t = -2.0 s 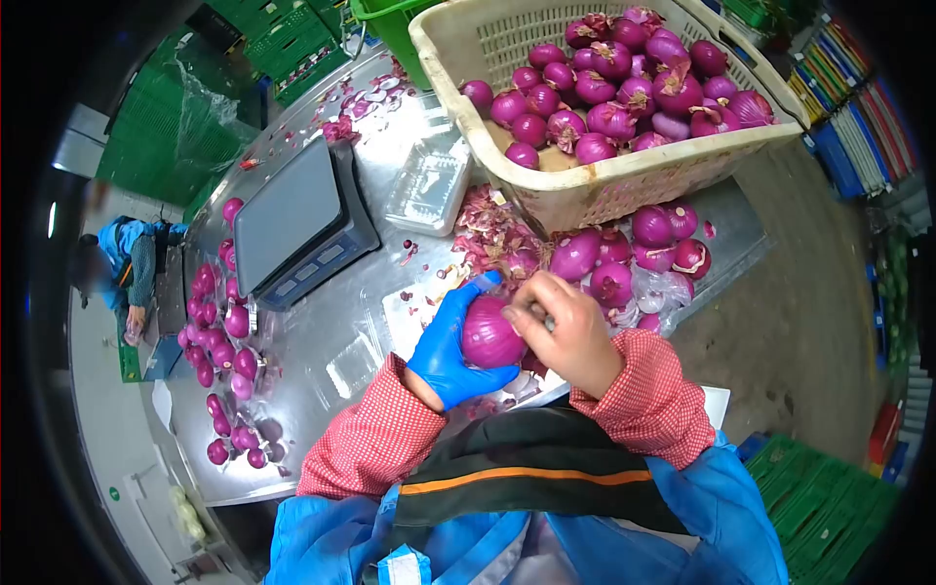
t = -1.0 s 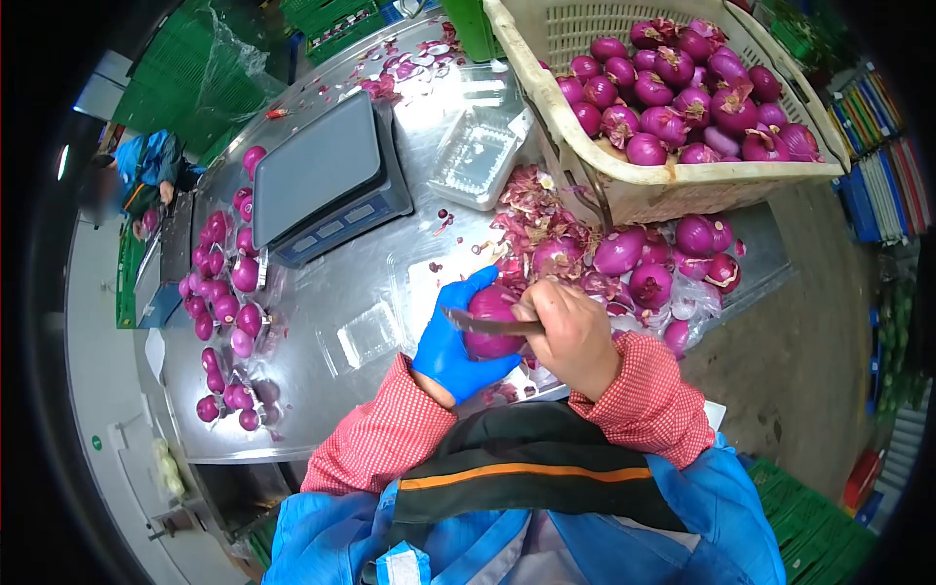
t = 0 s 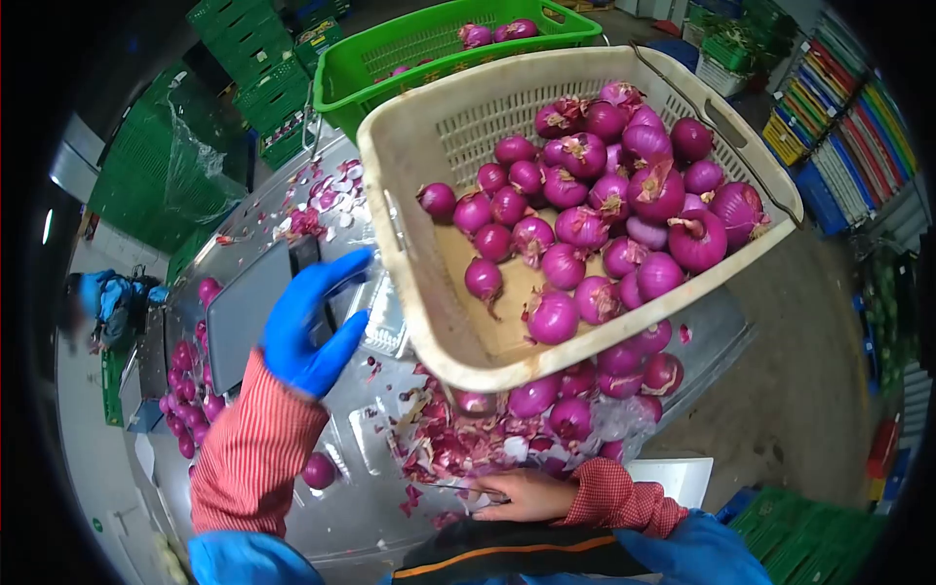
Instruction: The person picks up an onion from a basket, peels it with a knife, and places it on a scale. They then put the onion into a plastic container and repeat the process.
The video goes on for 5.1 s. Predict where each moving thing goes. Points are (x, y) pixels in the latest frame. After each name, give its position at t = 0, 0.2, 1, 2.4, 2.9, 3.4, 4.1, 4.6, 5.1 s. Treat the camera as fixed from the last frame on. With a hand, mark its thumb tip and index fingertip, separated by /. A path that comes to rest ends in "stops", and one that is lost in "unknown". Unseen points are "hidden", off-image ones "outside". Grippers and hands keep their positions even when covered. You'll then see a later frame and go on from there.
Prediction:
curved paring knife: (471, 490) (514, 478) hidden (457, 474) (420, 503) (447, 491) (417, 500) (410, 496) (458, 447)
large red onion: (551, 316) (551, 316) (580, 290) (404, 503) (413, 527) (431, 525) (395, 508) (392, 521) (392, 516)
left hand: (360, 322)/(359, 263) (560, 248)/(581, 211) (562, 321)/(579, 287) (407, 511)/(415, 450) (422, 524)/(404, 467) (435, 515)/(425, 468) (392, 497)/(396, 452) (366, 489)/(412, 466) (378, 490)/(408, 452)
right hand: (480, 517)/(478, 498) (508, 490)/(503, 475) (543, 471)/(538, 460) (434, 519)/(428, 461) (468, 499)/(458, 483) (489, 480)/(479, 463) (440, 494)/(443, 485) (448, 487)/(444, 482) (447, 486)/(459, 467)

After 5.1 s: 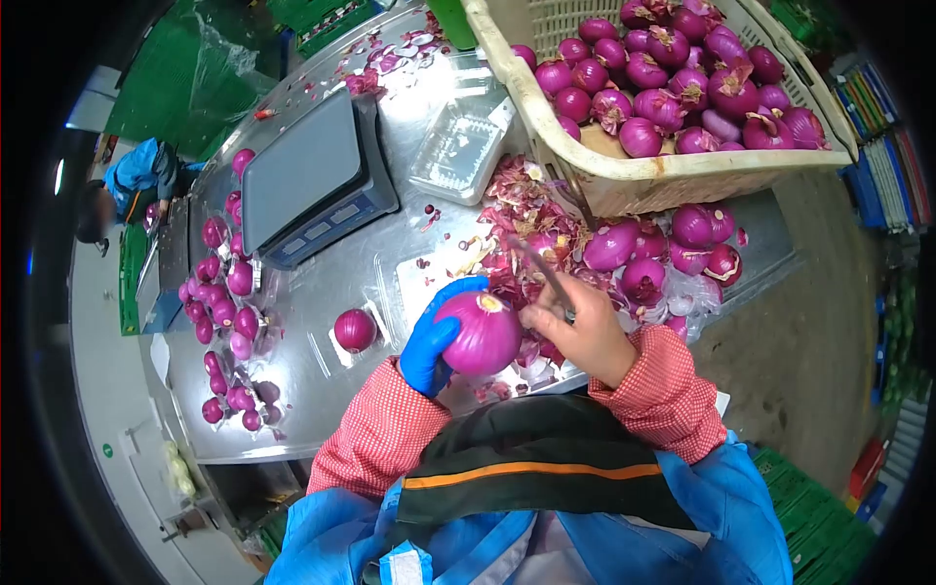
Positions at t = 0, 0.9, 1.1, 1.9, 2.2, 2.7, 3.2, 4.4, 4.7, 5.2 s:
curved paring knife: (544, 275) (328, 307) (347, 309) (366, 369) (402, 360) (482, 339) (559, 306) (515, 238) (477, 324) (546, 273)
dark red onion: (354, 329) (354, 329) (333, 352) (257, 370) stops
large red onion: (478, 333) (343, 332) (325, 340) (261, 339) stops
red onion: (639, 137) (639, 137) (639, 137) (639, 137) (639, 137) (639, 137) (651, 141) (467, 325) (460, 322) (455, 314)
clear plastic tray: (351, 336) (355, 338) (336, 348) (275, 357) stops
left hand: (451, 316)/(482, 282) (319, 360)/(308, 345) (330, 362)/(295, 329) (273, 309)/(235, 283) (266, 226)/(236, 190) (652, 85)/(672, 68) (645, 148)/(649, 146) (435, 309)/(481, 300) (435, 315)/(466, 289) (439, 317)/(454, 279)
right hand: (527, 321)/(540, 302) (338, 346)/(350, 303) (358, 333)/(364, 311) (396, 346)/(391, 342) (413, 316)/(411, 304) (517, 329)/(506, 299) (576, 305)/(574, 278) (502, 268)/(508, 260) (529, 325)/(529, 318) (558, 299)/(562, 278)

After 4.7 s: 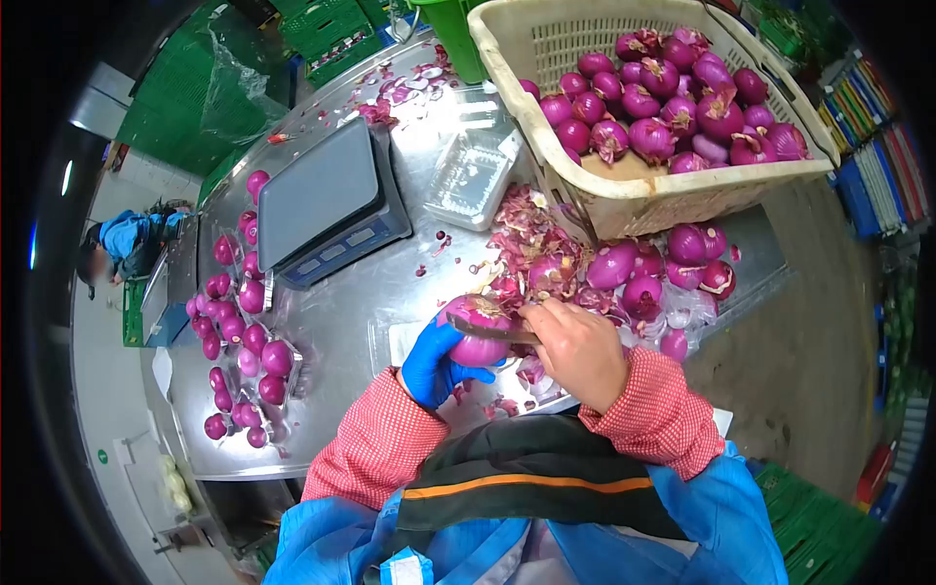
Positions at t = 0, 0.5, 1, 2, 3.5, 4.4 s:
curved paring knife: (493, 332) (553, 288) (555, 280) (513, 328) (553, 344) hidden
red onion: (477, 331) (472, 323) (492, 329) (499, 320) (392, 344) (392, 344)
left hand: (454, 323)/(480, 304) (459, 323)/(470, 293) (505, 342)/(487, 293) (517, 349)/(495, 285) (559, 92)/(573, 58) (622, 158)/(618, 138)
right hand: (540, 332)/(540, 325) (565, 311)/(568, 292) (538, 291)/(553, 289) (555, 325)/(550, 302) (563, 358)/(559, 349) (627, 317)/(623, 310)

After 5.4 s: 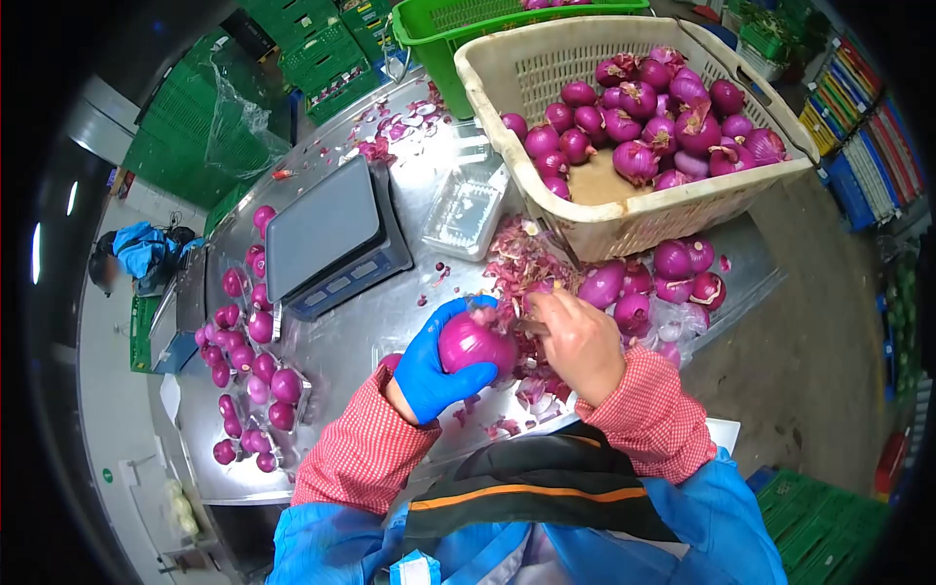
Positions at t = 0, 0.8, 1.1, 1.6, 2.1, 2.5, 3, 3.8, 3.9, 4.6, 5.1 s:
curved paring knife: (519, 322) (514, 330) (510, 363) (550, 318) (563, 298) (551, 317) (533, 338) (508, 374) (491, 373) (440, 350) (429, 326)
red onion: (390, 364) (390, 364) (390, 364) (390, 364) (390, 364) (390, 364) (390, 364) (390, 364) (389, 366) (407, 407) (309, 249)
red onion with loose skin: (477, 345) (492, 346) (503, 372) (511, 356) (506, 339) (501, 335) (502, 347) (432, 370) (421, 380) (429, 387) (307, 219)
clear plastic tray: (389, 354) (389, 354) (389, 354) (389, 354) (389, 354) (389, 354) (389, 354) (389, 354) (401, 379) (413, 401) (308, 235)
left hand: (495, 377)/(486, 304) (484, 353)/(503, 313) (488, 372)/(513, 335) (497, 365)/(514, 327) (523, 374)/(501, 307) (519, 372)/(486, 286) (518, 384)/(497, 302) (446, 389)/(426, 344) (427, 382)/(415, 347) (386, 377)/(393, 371) (283, 257)/(287, 249)
right hand: (542, 318)/(538, 301) (541, 353)/(538, 319) (552, 351)/(546, 342) (568, 335)/(567, 311) (550, 306)/(556, 284) (527, 372)/(528, 366) (537, 388)/(541, 378) (507, 381)/(512, 372) (495, 385)/(497, 373) (440, 378)/(444, 369) (424, 362)/(422, 355)

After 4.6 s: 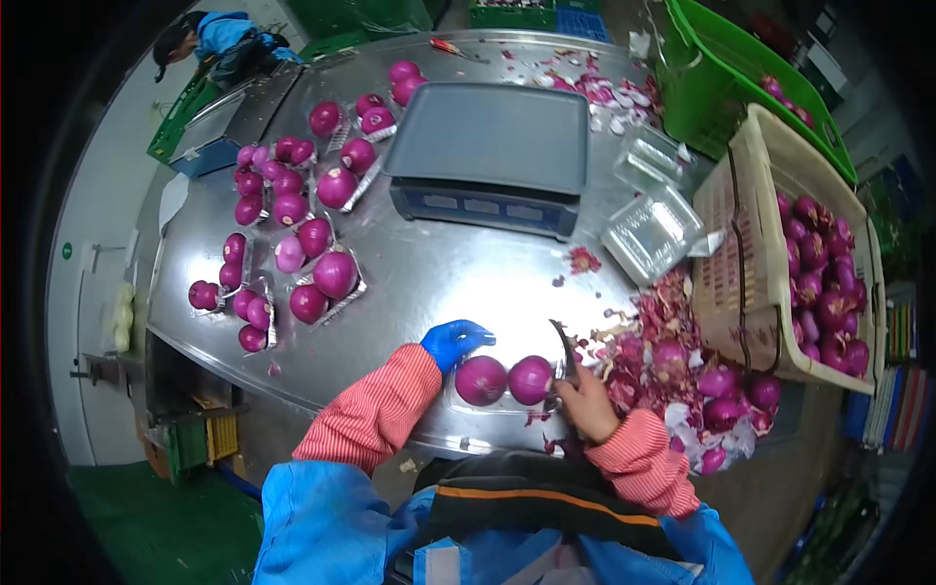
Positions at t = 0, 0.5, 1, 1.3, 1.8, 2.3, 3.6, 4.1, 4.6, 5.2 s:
curved paring knife: (566, 351) (599, 337) (566, 374) (564, 380) (548, 361) (592, 249) (638, 236) (679, 274) (529, 418) (643, 433)
red onion: (480, 380) (467, 146) (471, 135) (477, 134) (391, 122) hidden (294, 210) stops
red onion with loose skin: (531, 380) (493, 115) (476, 103) (480, 102) (394, 92) (308, 178) stops
clear plastic tray: (503, 385) (480, 132) (474, 121) (479, 122) (391, 111) (304, 187) (301, 196) stops
clear plastic tray: hidden hidden hidden hidden hidden (638, 215) (678, 228) (683, 248) (576, 352) (576, 352)
clear plastic tray: (652, 234) (652, 234) (652, 234) (652, 234) (652, 234) (652, 234) (669, 223) (651, 223) (613, 210) hidden
left hand: (479, 339)/(486, 334) (437, 134)/(443, 128) (405, 133)/(398, 128) (451, 141)/(447, 128) (362, 127)/(364, 117) (303, 190)/(298, 181) (600, 249)/(605, 259) (619, 206)/(642, 231) (579, 195)/(576, 218) (843, 317)/(862, 302)
right hand: (553, 381)/(554, 370) (572, 369)/(569, 357) (548, 406)/(544, 397) (544, 412)/(542, 404) (530, 392)/(530, 391) (604, 277)/(619, 249) (662, 267)/(668, 261) (685, 296)/(701, 297) (554, 414)/(565, 404) (647, 455)/(642, 445)

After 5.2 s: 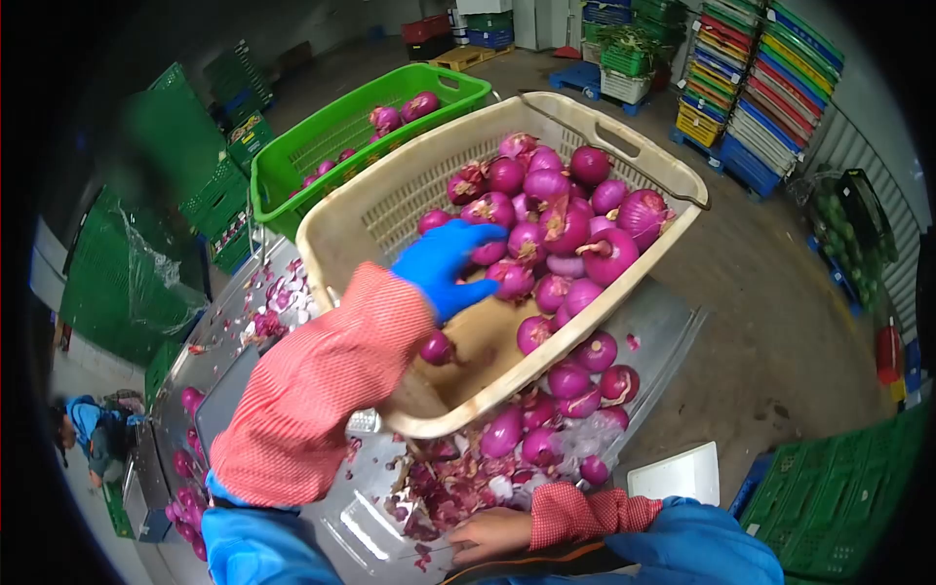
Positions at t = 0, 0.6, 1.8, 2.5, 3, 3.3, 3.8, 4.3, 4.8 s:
curved paring knife: (446, 546) hidden (440, 509) (425, 539) (434, 508) (429, 519) (447, 496) (426, 529) (472, 516)
big red onion with dry skin: (563, 228) (563, 226) (383, 544) (398, 540) (417, 559) (403, 541) (388, 545) (369, 545) (375, 537)
left hand: (494, 287)/(503, 235) (573, 253)/(562, 195) (389, 570)/(365, 495) (402, 558)/(382, 500) (406, 578)/(421, 521) (422, 561)/(389, 503) (415, 567)/(365, 509) (390, 560)/(352, 520) (444, 333)/(448, 279)
right hand: (457, 561)/(466, 547) (511, 521)/(512, 509) (450, 516)/(441, 489) (445, 535)/(438, 521) (464, 501)/(453, 495) (463, 514)/(447, 503) (461, 503)/(454, 481) (434, 540)/(439, 528) (486, 524)/(486, 513)

